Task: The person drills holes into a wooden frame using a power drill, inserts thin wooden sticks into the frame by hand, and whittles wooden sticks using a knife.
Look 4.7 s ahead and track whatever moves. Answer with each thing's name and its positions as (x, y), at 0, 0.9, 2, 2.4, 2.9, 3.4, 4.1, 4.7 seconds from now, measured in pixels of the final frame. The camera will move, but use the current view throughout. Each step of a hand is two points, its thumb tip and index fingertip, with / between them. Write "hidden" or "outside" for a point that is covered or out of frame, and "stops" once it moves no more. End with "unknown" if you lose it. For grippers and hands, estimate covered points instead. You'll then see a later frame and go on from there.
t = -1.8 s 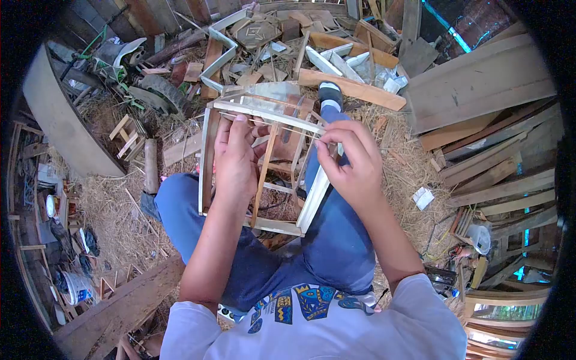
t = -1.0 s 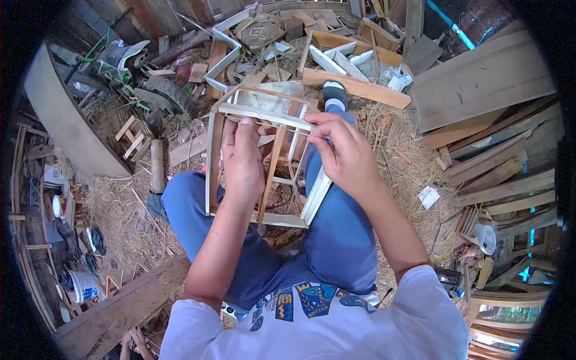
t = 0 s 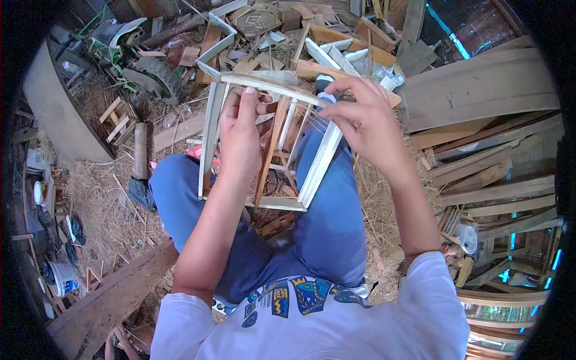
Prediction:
wooden cage frame: (270, 144) (251, 139) (254, 119) (265, 115) (264, 117) (267, 112) (266, 110) (261, 108)
thin wooden stick: (284, 102) (263, 94) (261, 76) (275, 76) (281, 83) (281, 79) (274, 73) (258, 70)
left hand: (247, 89)/(258, 92) (238, 76)/(248, 82) (242, 67)/(250, 70) (253, 68)/(260, 71) (269, 80)/(277, 89) (275, 78)/(282, 95) (260, 60)/(264, 71) (244, 65)/(253, 70)
right hand: (336, 117)/(330, 111) (315, 103)/(314, 100) (292, 85)/(295, 74) (305, 90)/(309, 80) (308, 87)/(307, 82) (313, 91)/(311, 84) (321, 92)/(320, 86) (318, 89)/(321, 81)

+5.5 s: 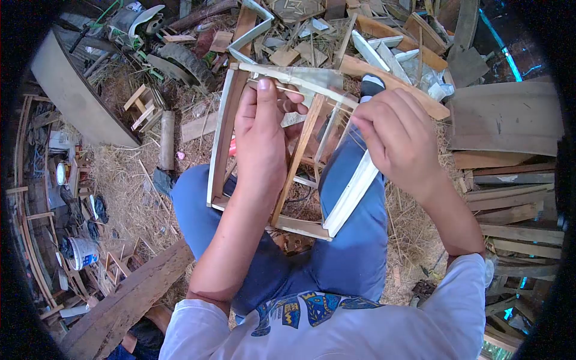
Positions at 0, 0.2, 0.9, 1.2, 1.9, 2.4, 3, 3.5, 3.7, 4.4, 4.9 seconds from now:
wooden cage frame: (292, 151) (291, 151) (289, 151) (287, 150) (287, 151) (290, 160) stops
left hand: (264, 81)/(283, 86) (263, 82)/(282, 86) (260, 80)/(274, 87) (257, 79)/(273, 84) (287, 85)/(320, 114) (291, 90)/(325, 120) (294, 94)/(325, 110) (291, 94)/(325, 110) (290, 94)/(324, 110) (289, 96)/(314, 110) (296, 92)/(308, 103)
right hand: (358, 125)/(366, 117) (361, 125)/(367, 117) (363, 117)/(366, 108) (359, 116)/(360, 107) (362, 119)/(367, 112) (367, 128)/(364, 120) (359, 130)/(360, 106) stops

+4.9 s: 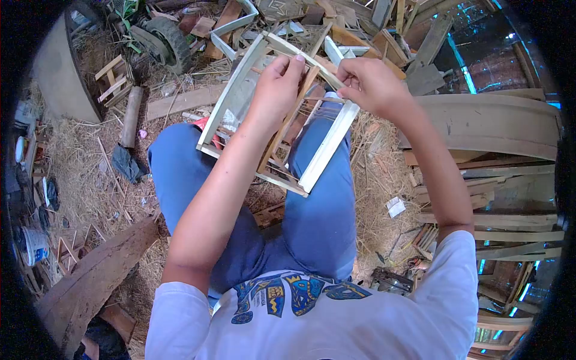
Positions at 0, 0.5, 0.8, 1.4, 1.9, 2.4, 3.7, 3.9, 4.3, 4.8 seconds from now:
left hand: (303, 58)/(308, 71) (301, 60)/(306, 71) (302, 58)/(308, 71) (303, 58)/(308, 69) (303, 57)/(309, 73) (301, 56)/(309, 71) (303, 82)/(298, 87) (315, 91)/(307, 94) (304, 91)/(297, 92) (298, 99)/(278, 99)
right hand: (342, 92)/(346, 80) (342, 92)/(344, 82) (342, 91)/(345, 80) (345, 94)/(348, 82) (355, 104)/(349, 97) (352, 100)/(347, 98) (357, 109)/(356, 104) (378, 126)/(377, 123) (401, 132)/(404, 132) (364, 91)/(361, 81)

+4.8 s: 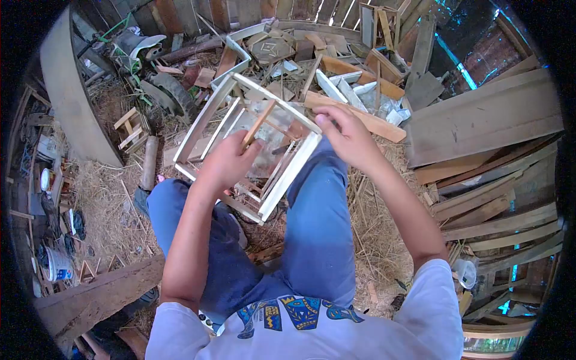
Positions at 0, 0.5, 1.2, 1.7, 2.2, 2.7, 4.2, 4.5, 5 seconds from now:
wooden cage frame: (249, 148) (244, 143) (278, 101) (344, 90) (385, 118) (378, 125) stops
small knife: hidden hidden hidden (292, 145) (292, 145) (292, 145) (294, 146) (291, 135) (335, 89)
left hand: (260, 141)/(249, 143) (250, 159)/(238, 150) (170, 116)/(203, 110) (297, 53)/(303, 66) (302, 97)/(304, 113) (302, 118)/(302, 127) (208, 132)/(202, 136) (200, 142)/(195, 147) (252, 146)/(243, 146)
right hand: (318, 120)/(320, 111) (291, 107)/(281, 121) (389, 56)/(372, 86) (404, 83)/(396, 99) (426, 112)/(417, 117) (411, 120)/(403, 125) (285, 158)/(284, 144) (275, 148)/(283, 147) (348, 105)/(342, 104)

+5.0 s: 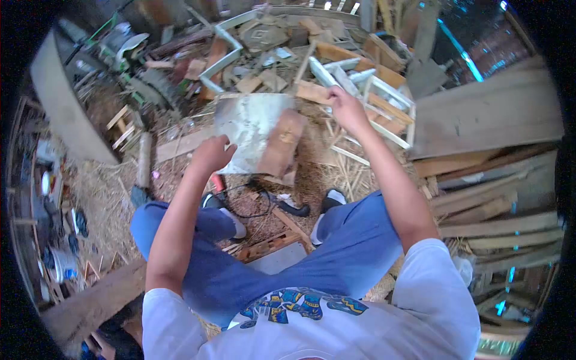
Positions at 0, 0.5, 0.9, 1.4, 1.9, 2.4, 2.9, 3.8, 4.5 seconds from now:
wooden cage frame: (378, 117) (382, 120) (385, 122) (414, 137) (419, 138) (417, 139) stops
small knife: (324, 81) (386, 108) (390, 100) (425, 116) (436, 119) (427, 121) stops
left hand: (235, 147)/(226, 146) (324, 142)/(320, 143) (326, 152)/(322, 154) (334, 160)/(328, 162) (351, 176)/(351, 175) (355, 172)/(355, 170) (355, 178)/(352, 174) (362, 171)/(356, 168) (325, 181)/(320, 178)
right hand: (336, 100)/(330, 99) (374, 127)/(380, 126) (380, 123)/(381, 123) (412, 135)/(414, 133) (421, 136)/(422, 132) (415, 136)/(417, 133) (414, 136)/(415, 133) (415, 134)/(416, 131) (412, 131)/(414, 129)

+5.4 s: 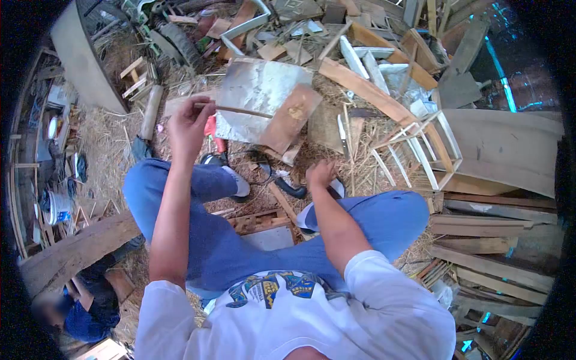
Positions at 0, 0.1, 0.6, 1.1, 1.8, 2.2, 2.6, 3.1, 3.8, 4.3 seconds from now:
black-handled machete: (284, 184) (284, 184) (276, 179) (270, 165) (362, 114) (369, 97) (367, 90) (352, 81) (365, 64) (320, 93)
flat bamboo strip: (236, 110) (232, 104) (226, 116) (217, 133) (267, 87) (277, 98) (285, 95) (286, 99) (290, 97) (292, 103)
left hand: (210, 107)/(208, 100) (209, 103)/(210, 98) (211, 119)/(213, 108) (206, 112)/(208, 105) (266, 76)/(262, 66) (284, 91)/(283, 86) (290, 92)/(290, 87) (289, 95)/(290, 87) (290, 93)/(293, 86) (288, 100)/(289, 96)
right hand: (313, 167)/(319, 162) (307, 170)/(314, 163) (283, 190)/(287, 181) (282, 183)/(290, 174) (370, 144)/(382, 151) (373, 119)/(373, 132) (371, 118)/(369, 129) (360, 108)/(356, 122) (351, 117)/(345, 114) (319, 138)/(310, 151)

